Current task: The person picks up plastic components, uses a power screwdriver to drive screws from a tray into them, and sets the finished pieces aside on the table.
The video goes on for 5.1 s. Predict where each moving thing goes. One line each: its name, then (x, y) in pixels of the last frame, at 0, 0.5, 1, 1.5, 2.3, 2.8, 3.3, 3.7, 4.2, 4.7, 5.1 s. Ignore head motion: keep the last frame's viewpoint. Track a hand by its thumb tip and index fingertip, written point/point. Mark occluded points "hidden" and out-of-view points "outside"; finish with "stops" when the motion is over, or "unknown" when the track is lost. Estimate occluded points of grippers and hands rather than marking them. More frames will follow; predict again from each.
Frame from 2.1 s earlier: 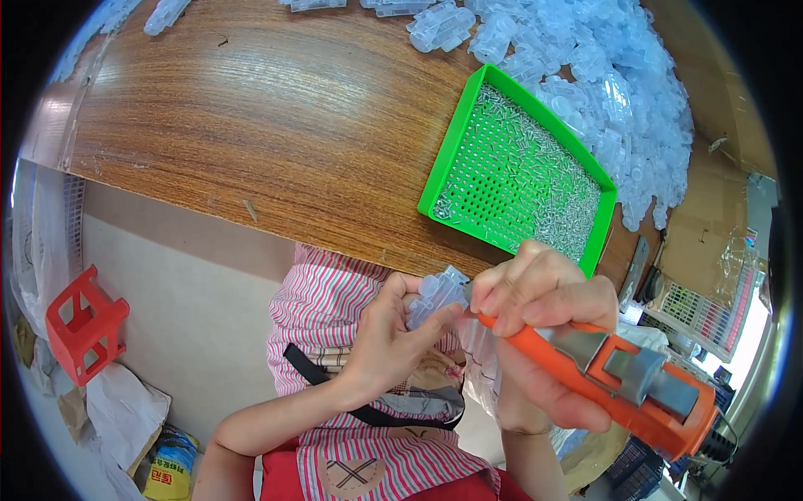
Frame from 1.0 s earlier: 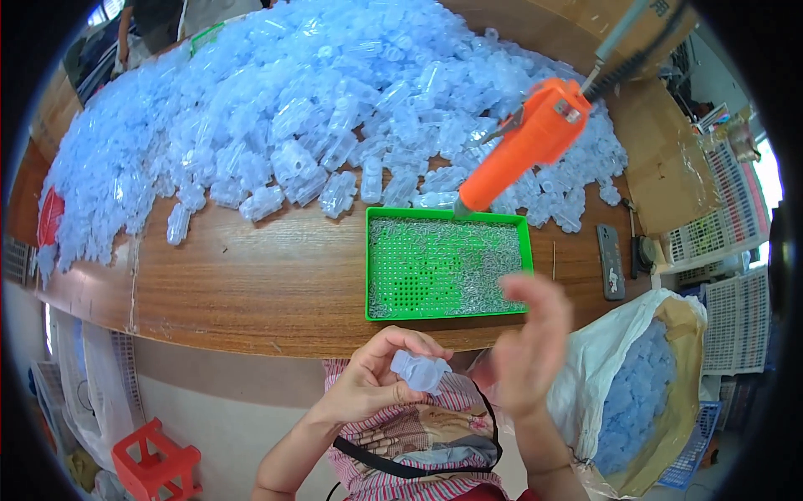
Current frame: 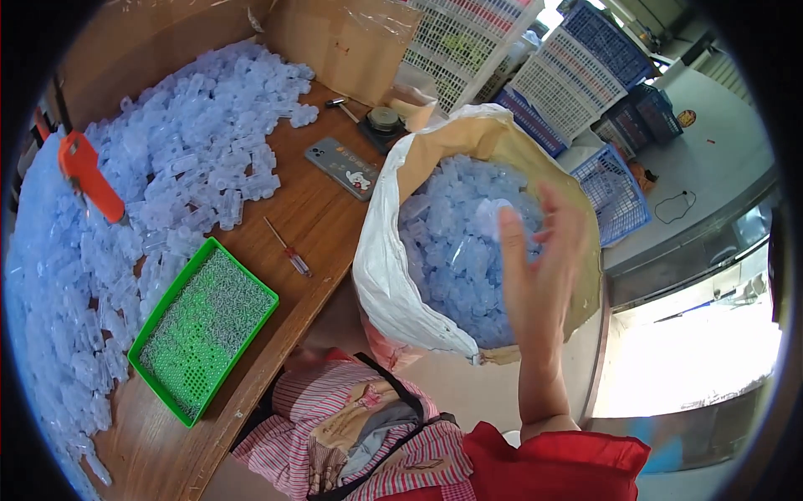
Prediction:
orange power screwdriver: (90, 175) (90, 175) (126, 252) (125, 228) (56, 200) (56, 200) (93, 238) (102, 310) (118, 365) (118, 379) (117, 390)
translucent blue plastic component: (77, 384) (77, 384) (77, 384) (91, 359) (159, 381) (186, 379) (248, 400) (255, 387) (244, 385) stops
right hand: (498, 227)/(524, 201) (191, 333)/(207, 257) (115, 277)/(113, 218) (136, 281)/(140, 213) (181, 406)/(150, 387) (186, 362)/(182, 369) (104, 238)/(101, 193) (115, 320)/(119, 313) (147, 334)/(144, 341) unknown

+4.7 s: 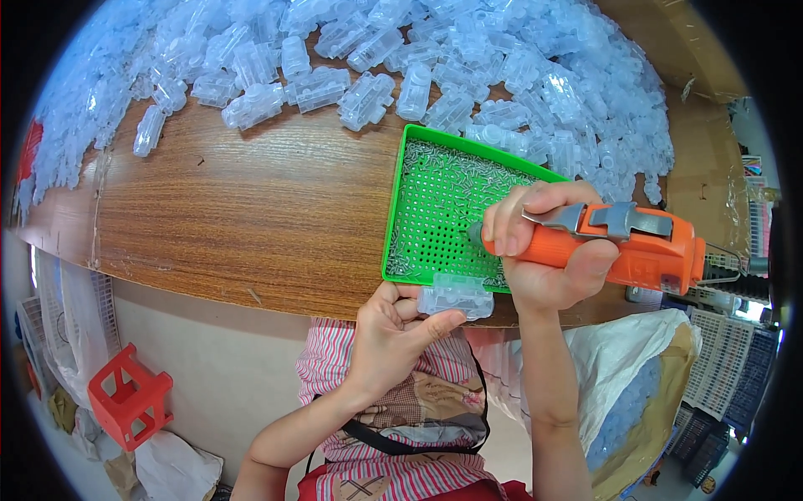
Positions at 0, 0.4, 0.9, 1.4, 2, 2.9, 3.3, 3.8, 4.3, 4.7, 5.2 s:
orange power screwdriver: (612, 262) (606, 275) (568, 423) (518, 430) (680, 365) (668, 263) (642, 297) (590, 262) (581, 267) (573, 424) (500, 429)
translucent blue plastic component: (455, 298) (460, 298) (459, 295) (462, 292) (443, 318) (221, 207) stops
translucent blue plastic component: (253, 106) (253, 106) (253, 106) (253, 106) (253, 106) (316, 168) (433, 322) (444, 299) (443, 296) stops
left hand: (454, 312)/(432, 294) (458, 312)/(436, 294) (460, 306)/(436, 293) (460, 307)/(439, 291) (438, 331)/(422, 304) (309, 168)/(312, 145) (425, 335)/(435, 314) (439, 314)/(444, 293) (440, 312)/(442, 289) (447, 312)/(448, 287) (448, 312)/(445, 290)

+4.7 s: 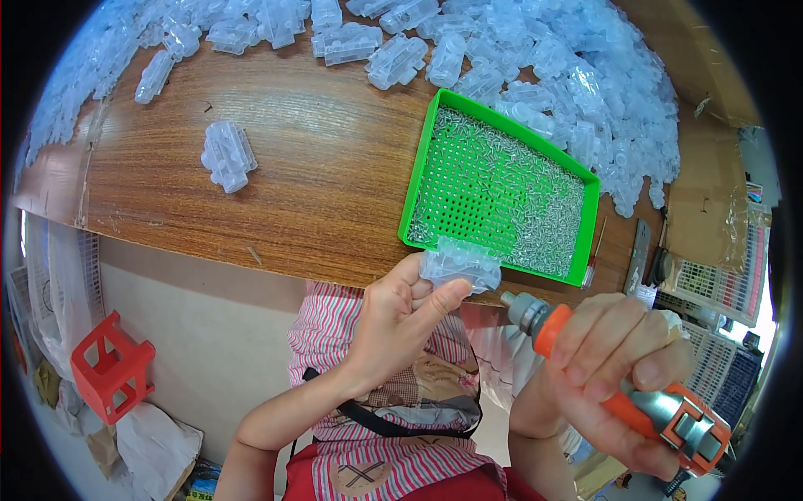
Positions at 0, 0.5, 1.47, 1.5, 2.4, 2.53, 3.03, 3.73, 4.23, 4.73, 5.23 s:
orange power screwdriver: (631, 388) (597, 383) (687, 283) (686, 283) (659, 262) (641, 247) (624, 234) (652, 371) (607, 382) (576, 393) (702, 271)
translucent blue plastic component: (460, 267) (459, 267) (277, 163) (281, 159) (281, 145) stops
translucent blue plastic component: (348, 44) (348, 44) (348, 44) (348, 44) (354, 53) (358, 44) (402, 313) (453, 270) (457, 267) (464, 265) (373, 237)
left hand: (460, 285)/(460, 260) (460, 286)/(456, 264) (275, 165)/(253, 128) (270, 153)/(253, 115) (337, 65)/(363, 22) (349, 79)/(366, 16) (416, 344)/(412, 284) (452, 284)/(445, 249) (462, 282)/(451, 245) (468, 283)/(453, 255) (380, 262)/(361, 228)
right hand: (637, 497)/(646, 380) (589, 495)/(580, 352) (725, 329)/(663, 227) (722, 331)/(661, 228) (687, 309)/(609, 209) (662, 278)/(582, 186) (655, 260)/(570, 181) (668, 475)/(669, 346) outside/(596, 362) (510, 410)/(545, 359) (751, 307)/(689, 215)

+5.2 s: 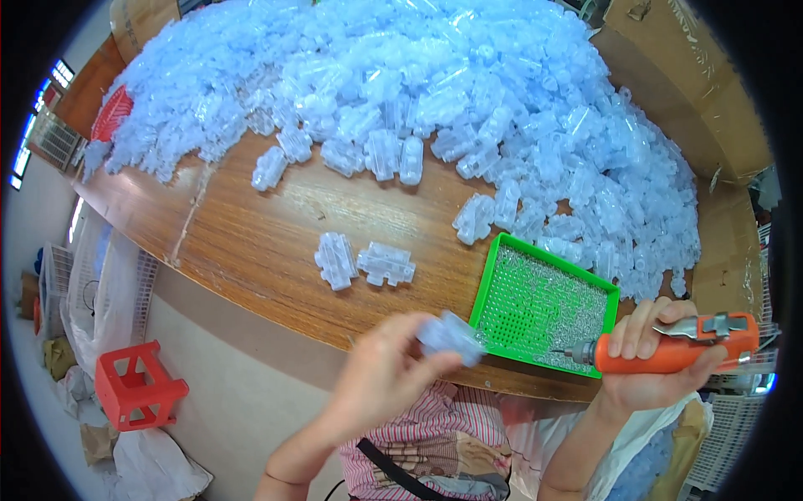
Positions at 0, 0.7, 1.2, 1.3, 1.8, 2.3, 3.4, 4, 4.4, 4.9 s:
orange power screwdriver: (675, 346) (659, 357) (615, 320) (612, 317) (604, 317) (618, 413) (588, 419) (660, 337) (662, 338) (640, 336)
translucent blue plastic component: (450, 338) (399, 293) stops
translucent blue plastic component: (412, 160) (406, 147) (466, 355) (469, 381) (491, 377) (502, 365) (507, 364) (428, 291) (414, 283) (414, 283)
left hand: (454, 355)/(441, 331) (418, 162)/(405, 148) (472, 367)/(470, 333) (471, 389)/(470, 366) (490, 388)/(493, 369) (496, 376)/(498, 355) (504, 378)/(494, 359) (428, 302)/(405, 266) (460, 220)/(433, 208) (486, 227)/(469, 205)
right hand: (722, 358)/(664, 310) (685, 379)/(633, 323) (638, 344)/(577, 285) (639, 339)/(574, 282) (642, 338)/(573, 285) (646, 488)/(627, 397) (592, 452)/(571, 394) (692, 347)/(640, 307) (681, 347)/(632, 304) (655, 349)/(601, 300)

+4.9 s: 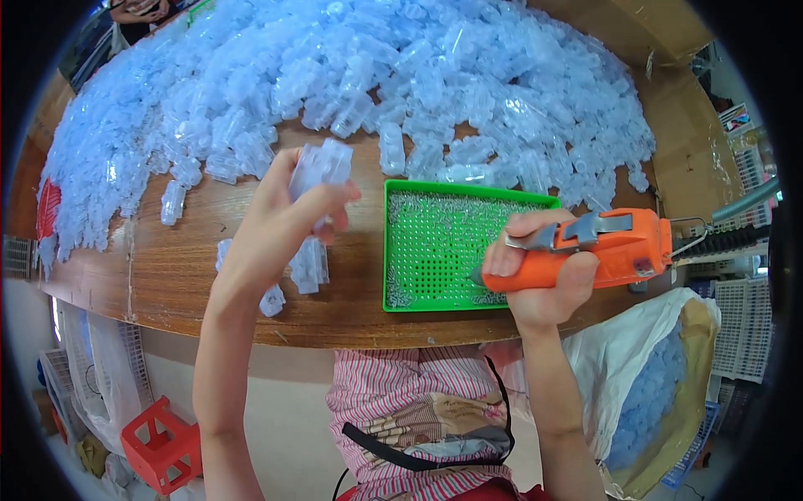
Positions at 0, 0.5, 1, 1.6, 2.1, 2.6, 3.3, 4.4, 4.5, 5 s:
orange power screwdriver: (577, 253) (563, 254) (598, 355) (626, 348) (614, 359) (600, 369) (568, 382) (567, 283) stops
translucent blue plastic component: (321, 178) (398, 356) (425, 323) (415, 359) (422, 364) (442, 319) (442, 317) (445, 340) (448, 334) (446, 322)
left hand: (341, 186)/(332, 168) (373, 350)/(397, 327) (424, 331)/(417, 310) (411, 359)/(408, 333) (406, 356)/(400, 321) (442, 333)/(410, 317) (443, 332)/(418, 317) (442, 356)/(436, 330) (442, 350)/(435, 326) (440, 336)/(430, 316)
right hand: (600, 268)/(515, 221) (590, 267)/(503, 225) (646, 444)/(567, 319) (674, 439)/(611, 318) unknown

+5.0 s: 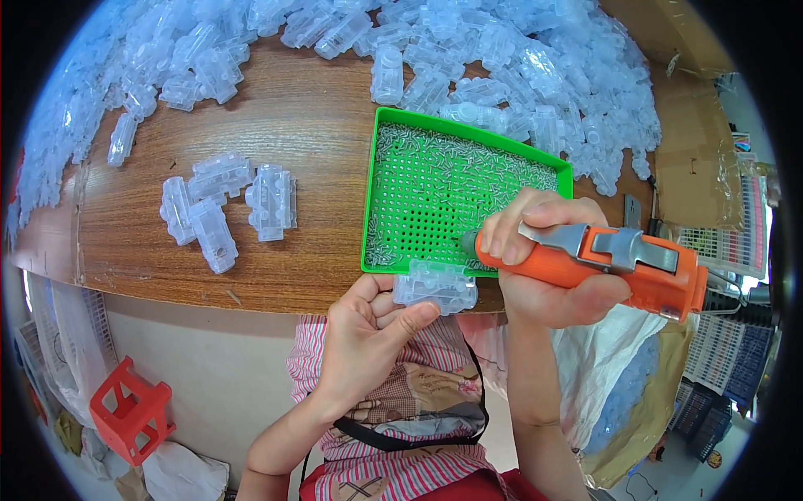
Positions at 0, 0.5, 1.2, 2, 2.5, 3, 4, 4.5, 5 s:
orange power screwdriver: (590, 263) (627, 379) (588, 391) (657, 157) hidden hidden hidden hidden hidden
translucent blue plastic component: (435, 287) (441, 280) (445, 281) (434, 320) (424, 293) (175, 206) (123, 237) stops
left hand: (428, 304)/(416, 278) (431, 296)/(419, 278) (435, 298)/(423, 280) (425, 359)/(412, 297) (430, 352)/(413, 252) (170, 201)/(168, 174) (387, 246)/(382, 177) (378, 225)/(381, 169) (377, 222)/(376, 164)
right hand: (636, 310)/(539, 211) outside/(613, 363) (514, 445)/(512, 370) (615, 162)/(605, 110) (447, 351)/(481, 278) (509, 238)/(528, 198) (393, 286)/(420, 225) (388, 252)/(413, 217) (411, 219)/(440, 180)

